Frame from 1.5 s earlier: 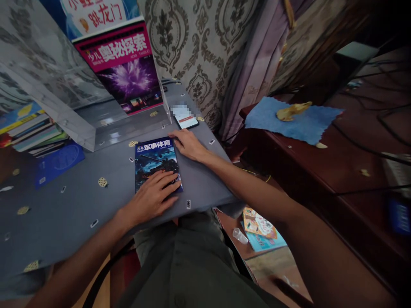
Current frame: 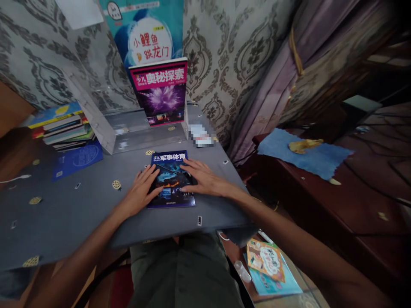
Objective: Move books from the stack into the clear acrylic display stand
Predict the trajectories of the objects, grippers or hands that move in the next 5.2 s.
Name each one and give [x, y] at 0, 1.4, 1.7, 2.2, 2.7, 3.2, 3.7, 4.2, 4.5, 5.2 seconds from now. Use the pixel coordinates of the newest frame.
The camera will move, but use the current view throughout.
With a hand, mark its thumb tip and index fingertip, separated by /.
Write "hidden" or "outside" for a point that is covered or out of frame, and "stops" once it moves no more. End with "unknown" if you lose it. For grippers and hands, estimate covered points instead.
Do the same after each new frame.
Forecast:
dark blue military book: [171, 179] [168, 170] [168, 172] [168, 174] [169, 174] [171, 176] stops
left hand: [160, 187]/[160, 170] [150, 154]/[151, 153] [149, 157]/[150, 156] [148, 158]/[149, 157] [149, 159]/[150, 158] [151, 158]/[149, 153] [152, 153]/[150, 151] [155, 155]/[155, 155] stops
right hand: [180, 189]/[177, 166] [179, 156]/[176, 155] [178, 157]/[177, 158] [178, 157]/[177, 159] [179, 157]/[177, 160] [180, 159]/[179, 151] [182, 160]/[181, 150] [173, 163]/[168, 153] [172, 161]/[170, 152] [150, 86]/[156, 80]

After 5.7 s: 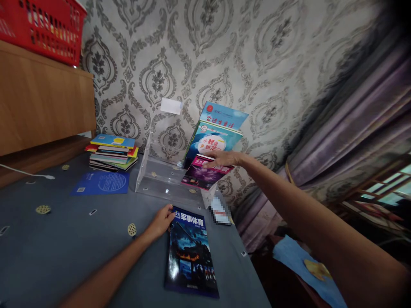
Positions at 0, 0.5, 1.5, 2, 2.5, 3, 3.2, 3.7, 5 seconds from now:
dark blue military book: [190, 248] [190, 248] [190, 248] [190, 248] [190, 248] [190, 248] [190, 248] [189, 240] [213, 171]
left hand: [178, 215]/[176, 212] [177, 215]/[175, 212] [178, 215]/[175, 213] [178, 215]/[175, 214] [180, 215]/[176, 213] [181, 216]/[176, 212] [182, 216]/[176, 211] [179, 207]/[173, 204] [198, 154]/[198, 153]
right hand: [202, 168]/[200, 164] [202, 175]/[202, 172] [206, 171]/[206, 166] [216, 157]/[224, 153] [221, 165]/[229, 159] [211, 197]/[213, 197] [198, 217]/[200, 212] [204, 229]/[202, 230] [219, 172]/[218, 169]

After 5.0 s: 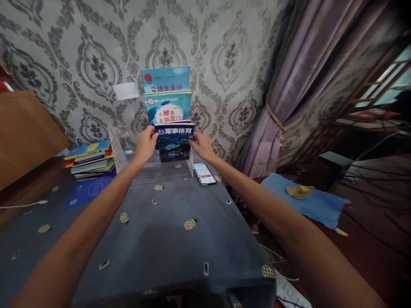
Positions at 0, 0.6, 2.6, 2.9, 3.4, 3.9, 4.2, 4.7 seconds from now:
thin blue booklet with QR code: [90, 191] [90, 191] [90, 191] [90, 191] [95, 192] [97, 207] [98, 213] [102, 209]
left hand: [157, 133]/[158, 132] [158, 139]/[160, 142] [155, 151]/[155, 150] [113, 180]/[113, 177] [106, 190]/[98, 187] [109, 212]/[102, 203] [111, 216]/[108, 209] [101, 208]/[100, 198]
right hand: [188, 141]/[187, 139] [191, 140]/[188, 140] [191, 139]/[191, 139] [188, 150]/[190, 148] [176, 158]/[178, 158] [165, 198]/[161, 198] stops

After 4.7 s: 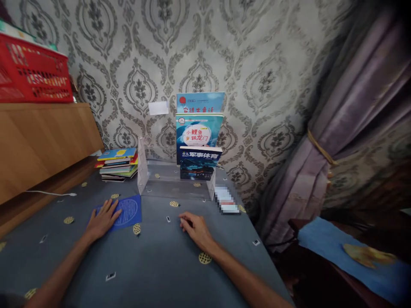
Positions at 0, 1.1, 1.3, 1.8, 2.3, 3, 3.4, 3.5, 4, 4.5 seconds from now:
thin blue booklet with QR code: [117, 213] [162, 234] [175, 230] [178, 229] [178, 230] [178, 228] [177, 227] [177, 228] [179, 241] [196, 259]
left hand: [117, 212]/[117, 202] [165, 227]/[164, 212] [174, 229]/[177, 213] [176, 225]/[177, 211] [169, 221]/[168, 207] [157, 214]/[160, 207] [149, 208]/[154, 205] [155, 211]/[157, 206] [161, 218]/[153, 223] [182, 242]/[170, 252]
right hand: [181, 220]/[176, 220] [175, 229]/[170, 223] [173, 235]/[168, 220] [177, 234]/[178, 215] [182, 231]/[189, 213] [196, 220]/[193, 212] [213, 209]/[204, 205] [208, 211]/[203, 208] [200, 219]/[197, 216] [181, 232]/[179, 222]

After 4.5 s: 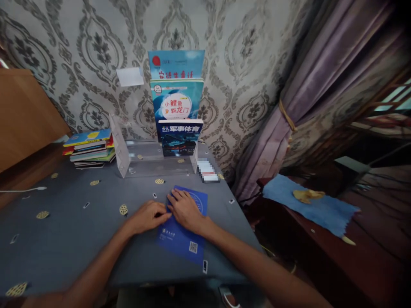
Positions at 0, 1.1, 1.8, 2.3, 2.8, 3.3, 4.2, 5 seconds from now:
thin blue booklet with QR code: [184, 224] [181, 217] [180, 217] [179, 214] [179, 213] [180, 214] [180, 214] [188, 210]
left hand: [170, 214]/[159, 224] [166, 188]/[171, 185] [165, 191]/[169, 188] [184, 207]/[192, 202] [188, 242]/[208, 251] [165, 195]/[175, 192] [161, 189]/[168, 186] [167, 194]/[170, 189]
right hand: [169, 205]/[166, 197] [169, 206]/[163, 196] [187, 192]/[182, 188] [189, 187]/[183, 183] [188, 189]/[183, 184] [186, 194]/[181, 188] [161, 257]/[151, 247] [196, 262]/[183, 252]

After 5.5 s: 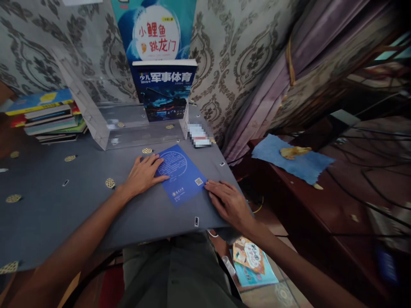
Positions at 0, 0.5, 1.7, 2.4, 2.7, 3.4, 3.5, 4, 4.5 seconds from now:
thin blue booklet with QR code: [180, 175] [179, 176] [169, 197] [166, 158] [164, 118] [165, 100] [164, 100] [166, 96] [166, 95]
left hand: [169, 175]/[164, 160] [186, 171]/[187, 157] [164, 173]/[159, 175] [156, 144]/[155, 145] [143, 116]/[145, 119] [139, 90]/[145, 95] [140, 92]/[145, 99] [144, 102]/[147, 104] [145, 102]/[145, 102]
right hand: [210, 196]/[199, 189] [211, 195]/[201, 189] [181, 202]/[183, 179] [182, 159]/[181, 153] [182, 123]/[181, 127] [187, 89]/[180, 91] [187, 90]/[180, 94] [187, 91]/[186, 95] [186, 92]/[185, 99]

